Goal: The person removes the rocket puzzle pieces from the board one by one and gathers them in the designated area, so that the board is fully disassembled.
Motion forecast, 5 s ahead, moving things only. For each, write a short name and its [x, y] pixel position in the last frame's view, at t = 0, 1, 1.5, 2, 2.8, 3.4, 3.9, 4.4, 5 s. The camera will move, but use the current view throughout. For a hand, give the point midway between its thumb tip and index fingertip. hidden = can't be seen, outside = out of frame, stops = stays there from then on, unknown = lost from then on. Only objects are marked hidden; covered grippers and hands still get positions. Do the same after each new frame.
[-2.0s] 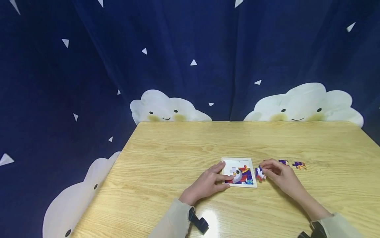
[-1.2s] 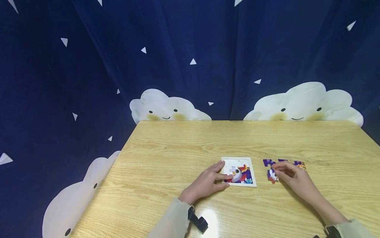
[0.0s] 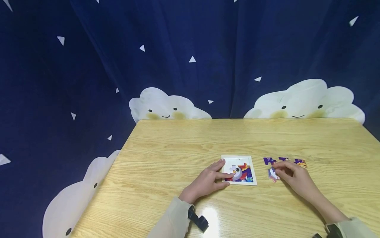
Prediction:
right hand: [275, 169] [258, 168] [243, 167] [240, 169] [240, 169] [241, 167] [241, 168] [241, 168] [247, 165]

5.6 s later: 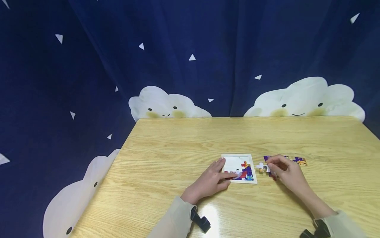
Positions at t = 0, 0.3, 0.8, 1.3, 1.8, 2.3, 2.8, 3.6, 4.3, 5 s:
puzzle piece with rocket window: [263, 168] [272, 169] [283, 171] [289, 173] stops
right hand: [268, 163] [276, 165] [288, 167] [296, 169] [295, 169] [293, 169] [294, 168] [265, 166] [247, 166] [246, 166]

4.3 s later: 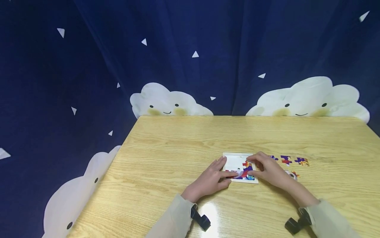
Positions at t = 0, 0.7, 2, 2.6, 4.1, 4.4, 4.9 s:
orange and purple puzzle piece: [247, 166] [248, 165] [248, 163] [260, 164] [306, 172] [308, 173] [308, 174]
right hand: [249, 166] [248, 166] [250, 161] [262, 161] [309, 169] stops

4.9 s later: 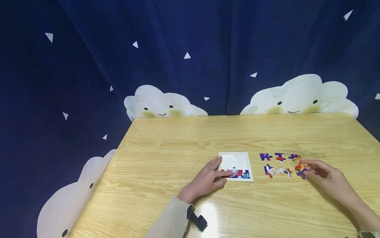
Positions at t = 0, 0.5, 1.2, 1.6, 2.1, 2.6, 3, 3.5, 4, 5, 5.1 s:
right hand: [304, 166] [304, 167] [303, 167] [302, 167] [279, 166] [254, 168] [237, 170] [231, 173] stops

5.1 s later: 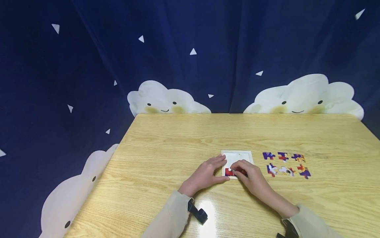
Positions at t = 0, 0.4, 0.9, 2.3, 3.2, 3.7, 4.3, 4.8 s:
red corner puzzle piece: [229, 173] [231, 169] [239, 172] [271, 186] [277, 185] [277, 186] [280, 186] [280, 186]
right hand: [234, 171] [236, 168] [244, 170] [275, 181] [280, 181] [281, 180] [271, 177] [256, 172]

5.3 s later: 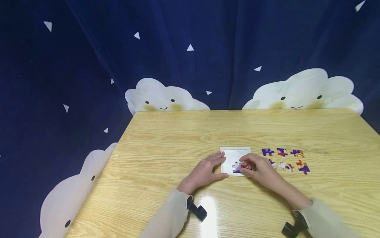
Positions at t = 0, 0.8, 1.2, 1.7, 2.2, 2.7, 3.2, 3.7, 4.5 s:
white, red and purple puzzle piece: [237, 168] [238, 168] [237, 168] [237, 168] [238, 167] [241, 169] [252, 171] [267, 175] [287, 180]
right hand: [241, 166] [238, 166] [238, 167] [239, 168] [240, 165] [244, 166] [255, 169] [270, 172] [290, 176]

